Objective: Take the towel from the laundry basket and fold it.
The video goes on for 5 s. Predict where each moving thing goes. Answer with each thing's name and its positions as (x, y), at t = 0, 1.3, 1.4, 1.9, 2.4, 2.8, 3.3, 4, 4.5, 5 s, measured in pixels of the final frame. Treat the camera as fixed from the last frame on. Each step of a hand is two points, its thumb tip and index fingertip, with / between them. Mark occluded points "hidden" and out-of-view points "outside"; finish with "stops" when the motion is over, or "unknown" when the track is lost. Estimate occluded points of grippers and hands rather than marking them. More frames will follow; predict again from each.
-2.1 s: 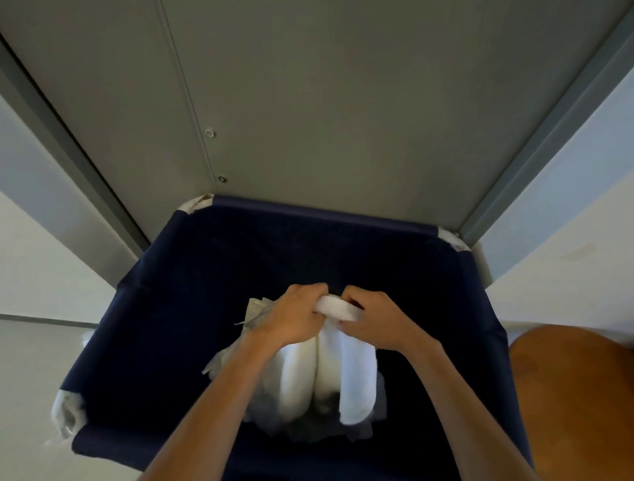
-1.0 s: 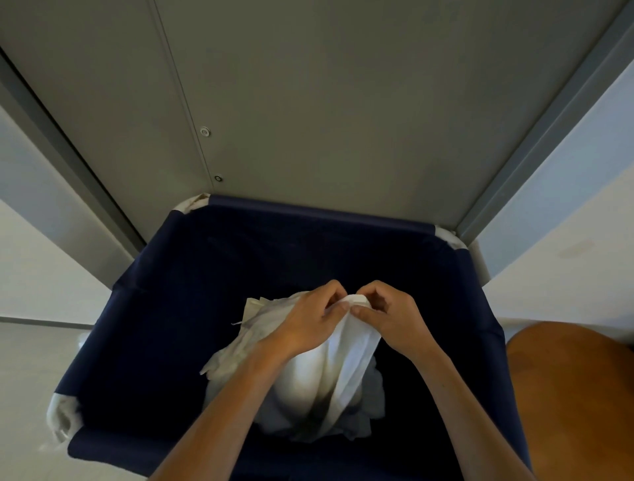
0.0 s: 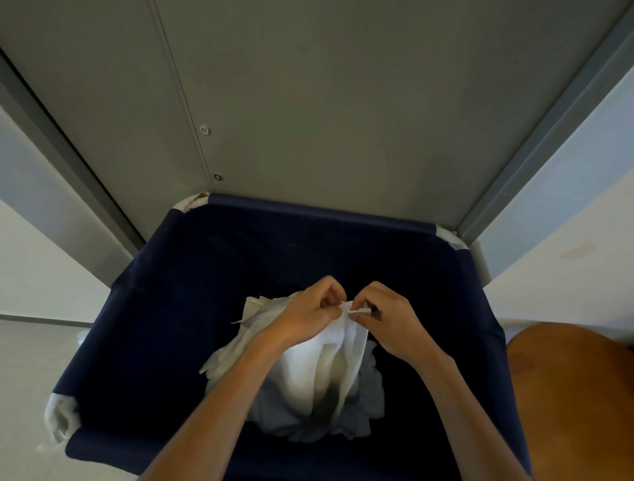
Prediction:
white towel: (325, 359) (330, 361) (333, 357) (338, 349) (343, 347) (339, 341) (321, 356) (340, 348) (332, 348) (321, 345)
left hand: (340, 307)/(347, 302) (344, 325)/(335, 324) (338, 330)/(330, 329) (300, 325)/(304, 324) (296, 326)/(289, 321) (288, 314)/(282, 314) (316, 312)/(321, 317) (294, 342)/(292, 338) (240, 353)/(241, 353) (281, 329)/(280, 335)
right hand: (351, 313)/(355, 313) (373, 289)/(378, 291) (381, 282)/(386, 285) (420, 273)/(423, 277) (437, 280)/(439, 278) (435, 282)/(435, 279) (344, 322)/(345, 318) (381, 295)/(382, 298) (420, 286)/(420, 287) (381, 317)/(381, 320)

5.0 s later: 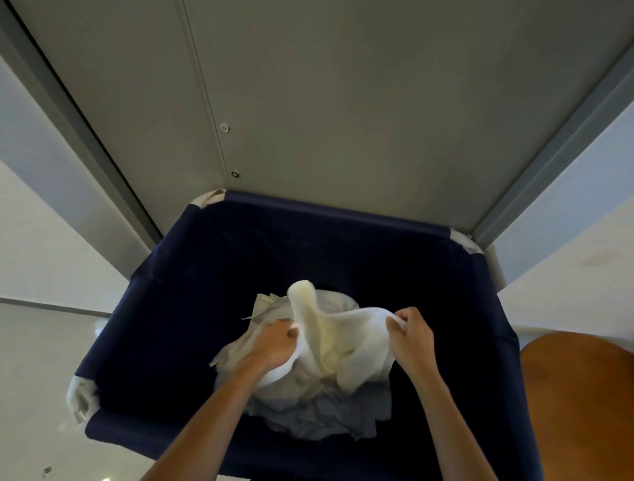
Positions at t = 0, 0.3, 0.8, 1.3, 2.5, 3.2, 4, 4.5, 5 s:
white towel: (332, 342) (329, 361) (313, 379) (334, 367) (355, 347) (338, 323) (326, 294) (322, 294) (332, 303)
left hand: (293, 325)/(291, 331) (322, 327)/(319, 343) (333, 343)/(334, 346) (316, 344)/(322, 340) (282, 357)/(279, 353) (264, 287)/(266, 259) (252, 227)/(252, 213) (236, 219)/(239, 219) (255, 221)/(251, 230)
right hand: (393, 317)/(393, 320) (365, 331)/(366, 336) (322, 354)/(340, 339) (368, 338)/(358, 329) (402, 311)/(397, 297) (452, 300)/(445, 286) (449, 265)/(459, 252) (440, 260)/(436, 269) (449, 283)/(442, 276)

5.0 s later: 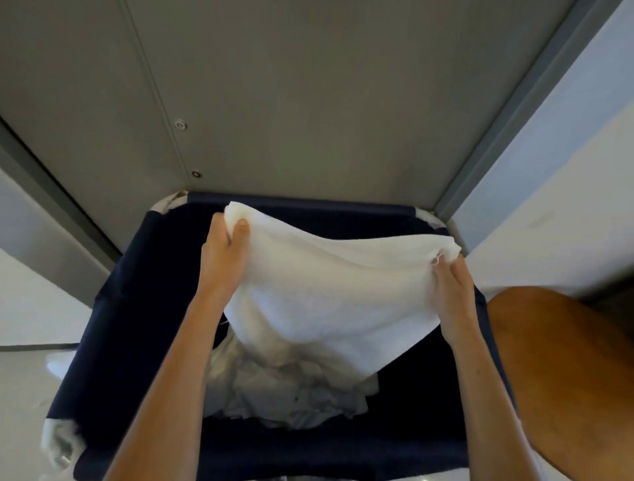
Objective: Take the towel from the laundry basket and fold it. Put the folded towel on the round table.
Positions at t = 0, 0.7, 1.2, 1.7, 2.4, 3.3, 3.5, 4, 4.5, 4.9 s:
white towel: (332, 293) (466, 293) outside outside outside outside outside (617, 401) (587, 385) (587, 385)
left hand: (244, 221)/(240, 231) (463, 192)/(466, 179) outside outside outside outside outside (613, 328)/(605, 330) (604, 344)/(612, 344) (628, 394)/(627, 395)
right hand: (436, 258)/(428, 252) outside outside outside outside outside outside outside outside outside

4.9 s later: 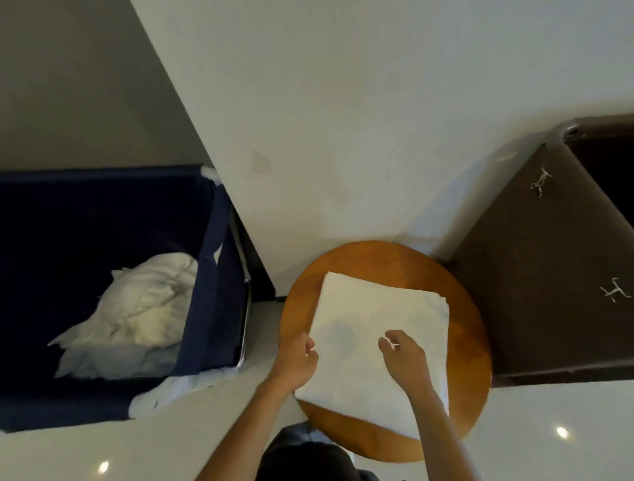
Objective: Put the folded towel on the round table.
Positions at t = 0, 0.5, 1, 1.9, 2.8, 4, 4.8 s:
white towel: (149, 298) (149, 298) (149, 298) (149, 298) (149, 298) (90, 286) (45, 302)
left hand: (313, 348)/(315, 350) (216, 422)/(217, 416) outside outside (46, 323)/(44, 328) (24, 308)/(34, 304) outside
right hand: (381, 336)/(384, 330) (278, 377)/(283, 364) (121, 407)/(133, 395) (1, 359)/outside (83, 313)/(81, 319) (14, 307)/(0, 302) (4, 290)/outside

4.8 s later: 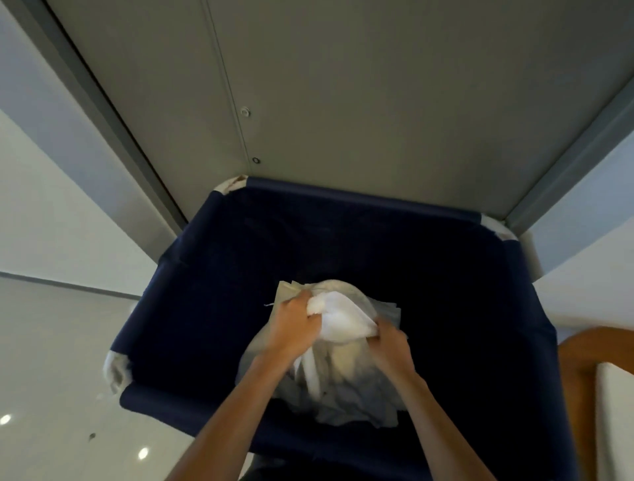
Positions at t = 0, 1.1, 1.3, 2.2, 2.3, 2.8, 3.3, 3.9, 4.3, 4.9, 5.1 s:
white towel: (335, 332) (313, 339) (317, 340) (313, 343) (320, 345) (335, 331) (344, 321) (332, 317) (333, 325) stops
left hand: (312, 311)/(317, 305) (272, 297)/(279, 289) (302, 319)/(310, 298) (305, 328)/(304, 325) (313, 326)/(315, 329) (329, 280)/(329, 284) (328, 253)/(338, 252) (329, 263)/(342, 250) (342, 277)/(339, 258) (335, 281)/(321, 283) (310, 259)/(310, 260)
right hand: (372, 329)/(370, 331) (346, 320)/(348, 326) (331, 307)/(329, 310) (350, 300)/(332, 294) (353, 295)/(333, 287) (367, 279)/(347, 278) (360, 278)/(365, 256) (360, 252)/(344, 233) (359, 269)/(355, 260) (365, 267)/(361, 264) (368, 279)/(364, 278)

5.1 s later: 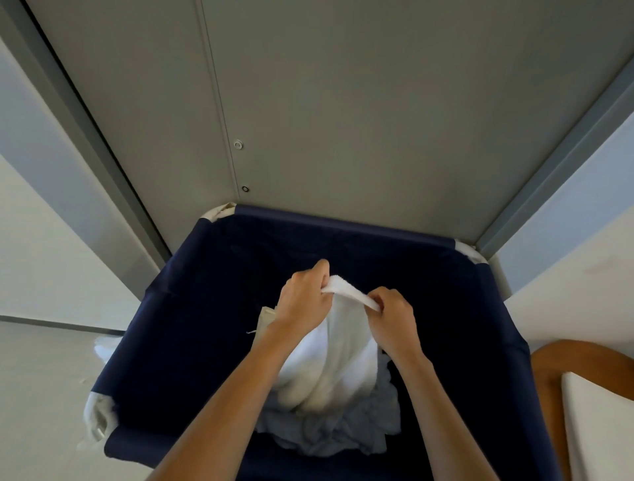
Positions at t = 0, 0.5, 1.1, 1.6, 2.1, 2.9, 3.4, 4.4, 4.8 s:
white towel: (332, 349) (335, 334) (340, 326) (334, 325) (335, 330) (340, 333) (331, 331) (315, 340) (311, 332)
left hand: (315, 287)/(318, 288) (322, 298)/(321, 302) (329, 241)/(334, 246) (322, 257)/(331, 259) (361, 275)/(353, 272) (363, 276)/(364, 272) (356, 268)/(339, 272) (353, 252)/(335, 259) (343, 240)/(326, 249)
right hand: (368, 304)/(365, 303) (393, 263)/(385, 253) (361, 254)/(358, 247) (376, 252)/(362, 236) (375, 246)/(378, 263) (371, 256)/(354, 248) (356, 283)/(355, 274) (341, 310)/(349, 291) (338, 338)/(333, 333)

